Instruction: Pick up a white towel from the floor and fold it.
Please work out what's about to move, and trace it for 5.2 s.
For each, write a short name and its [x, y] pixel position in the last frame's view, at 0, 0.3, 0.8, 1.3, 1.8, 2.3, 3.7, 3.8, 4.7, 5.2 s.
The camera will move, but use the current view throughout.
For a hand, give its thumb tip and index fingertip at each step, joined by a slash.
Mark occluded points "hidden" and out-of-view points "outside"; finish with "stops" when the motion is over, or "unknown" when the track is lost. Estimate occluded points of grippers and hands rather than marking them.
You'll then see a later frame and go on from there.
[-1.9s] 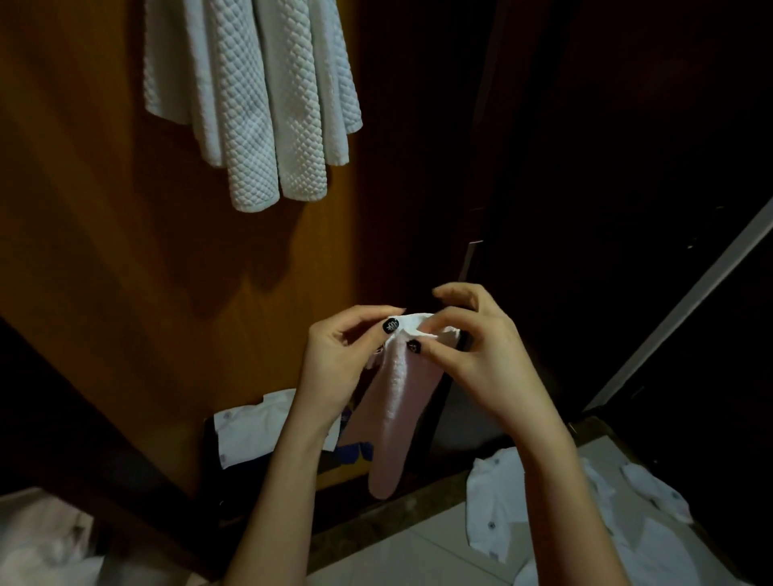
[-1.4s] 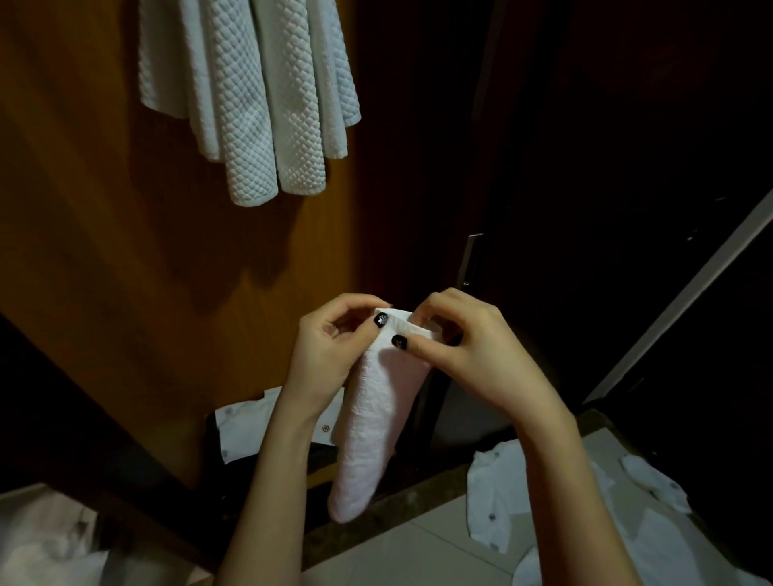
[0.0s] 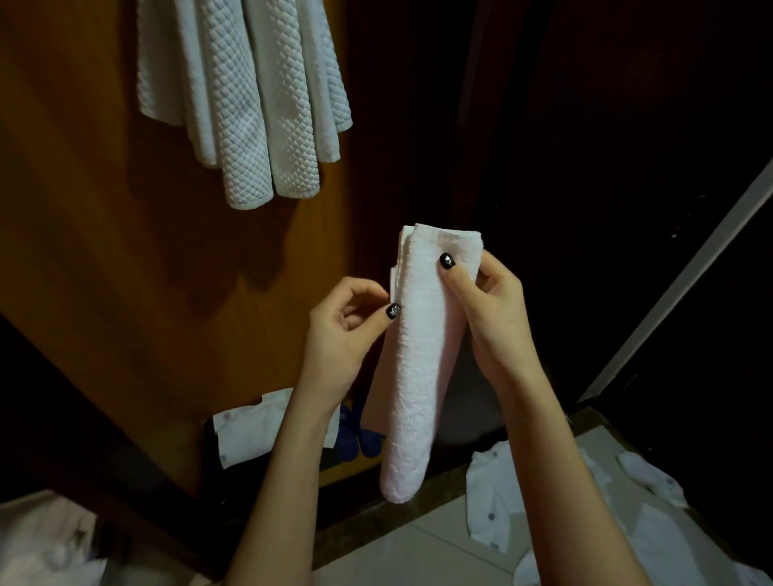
small white towel: [423, 350] [425, 339] [419, 346] [433, 321] [427, 346] [466, 322] [483, 318] [483, 319] [473, 303] [432, 286]
left hand: [397, 308]/[388, 291] [401, 324]/[400, 315] [410, 319]/[412, 309] [434, 331]/[416, 326] [424, 323]/[398, 287] [415, 337]/[426, 337] [422, 369]/[441, 370] [418, 371]/[441, 371] [408, 348]/[412, 357] [355, 314]/[365, 312]
right hand: [441, 259]/[432, 248] [453, 249]/[441, 245] [462, 242]/[440, 246] [460, 237]/[447, 231] [437, 264]/[435, 257] [489, 249]/[479, 241] [522, 243]/[504, 240] [522, 243]/[502, 239] [522, 249]/[516, 241] [498, 248]/[503, 239]

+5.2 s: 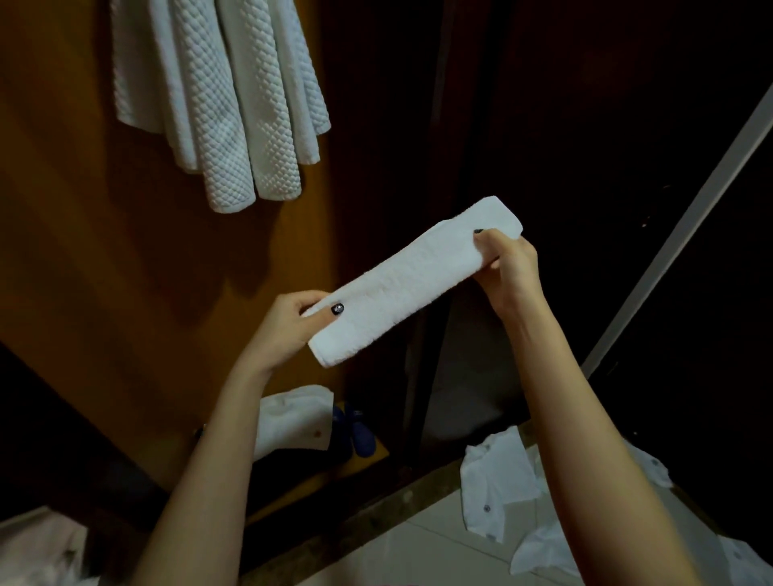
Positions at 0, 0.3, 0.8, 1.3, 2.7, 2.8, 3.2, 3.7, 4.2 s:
small white towel: [413, 278] [352, 228] outside outside outside outside outside outside outside
left hand: [340, 307]/[349, 305] [277, 256]/[281, 237] outside outside unknown
right hand: [474, 239]/[478, 230] [433, 197]/[431, 194] outside outside unknown

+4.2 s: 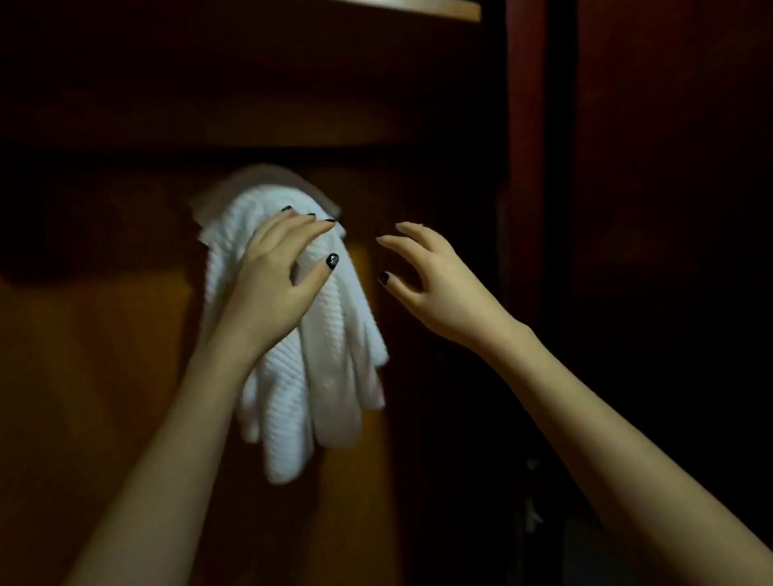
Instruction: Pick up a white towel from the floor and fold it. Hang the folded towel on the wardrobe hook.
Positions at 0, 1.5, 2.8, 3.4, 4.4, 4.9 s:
left hand: [326, 258]/[328, 223] outside outside outside outside outside

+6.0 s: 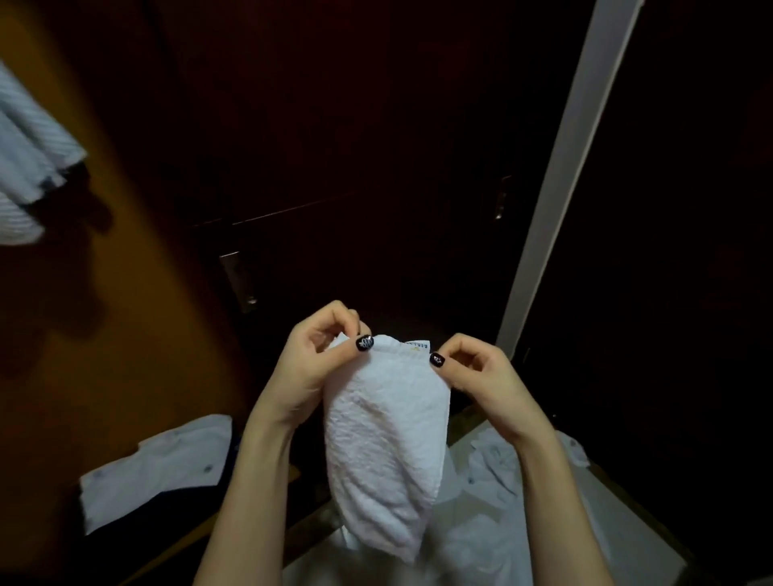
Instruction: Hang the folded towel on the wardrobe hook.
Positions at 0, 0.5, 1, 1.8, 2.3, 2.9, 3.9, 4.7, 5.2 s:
small white towel: [386, 437] [95, 443] [12, 497] [7, 506] outside outside outside [32, 442] [22, 474]
left hand: [372, 340]/[355, 344] [60, 383]/[45, 388] outside [34, 418]/[24, 426] [5, 410]/outside outside outside outside/[19, 339] outside/[33, 333]
right hand: [429, 357]/[436, 368] [185, 357]/[187, 373] [90, 386]/[91, 400] [72, 440]/[17, 443] [38, 428]/[39, 433] [18, 406]/outside [39, 434]/[45, 455] [102, 440]/[89, 456] [51, 472]/[75, 479]

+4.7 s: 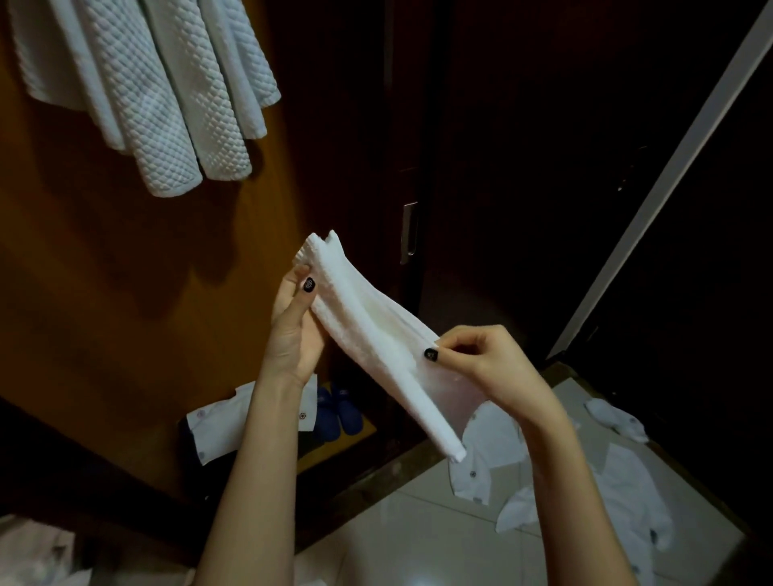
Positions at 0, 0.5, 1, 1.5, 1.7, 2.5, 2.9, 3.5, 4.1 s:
small white towel: [386, 344] [387, 370] [401, 358] [387, 320] [384, 315] [375, 315] [372, 313] [367, 309] [365, 311]
left hand: [323, 277]/[320, 259] [310, 267]/[330, 255] [340, 255]/[351, 242] [357, 226]/[349, 217] [362, 221]/[344, 202] [322, 243]/[307, 230] [322, 236]/[310, 221] [316, 224]/[308, 212] [321, 255]/[295, 236]
right hand: [424, 350]/[426, 361] [408, 371]/[428, 379] [443, 361]/[423, 342] [388, 392]/[431, 402] [404, 376]/[434, 390] [433, 367]/[437, 353] [428, 375]/[443, 371] [419, 372]/[441, 401] [424, 369]/[441, 379]

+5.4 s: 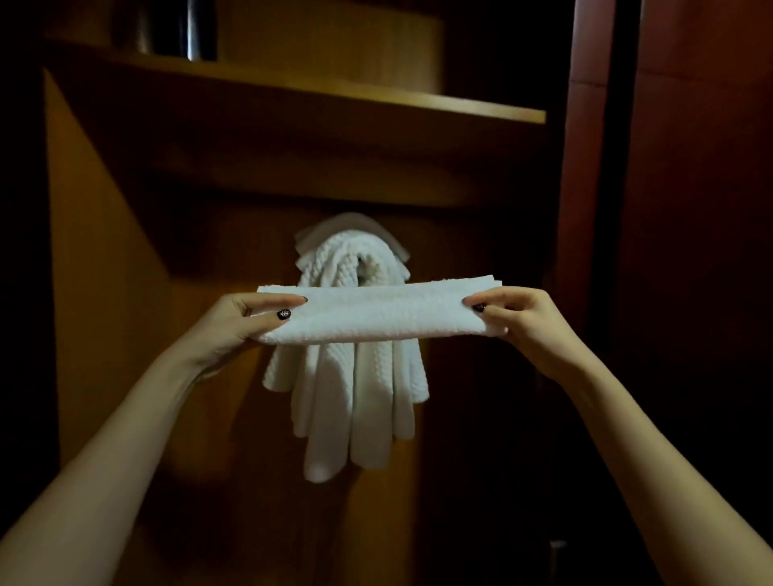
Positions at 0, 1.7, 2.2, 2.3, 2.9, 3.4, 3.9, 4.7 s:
small white towel: [380, 312] [360, 211] [354, 210] [352, 210] [344, 209] [350, 209] stops
right hand: [479, 313]/[466, 306] [413, 220]/[410, 212] unknown

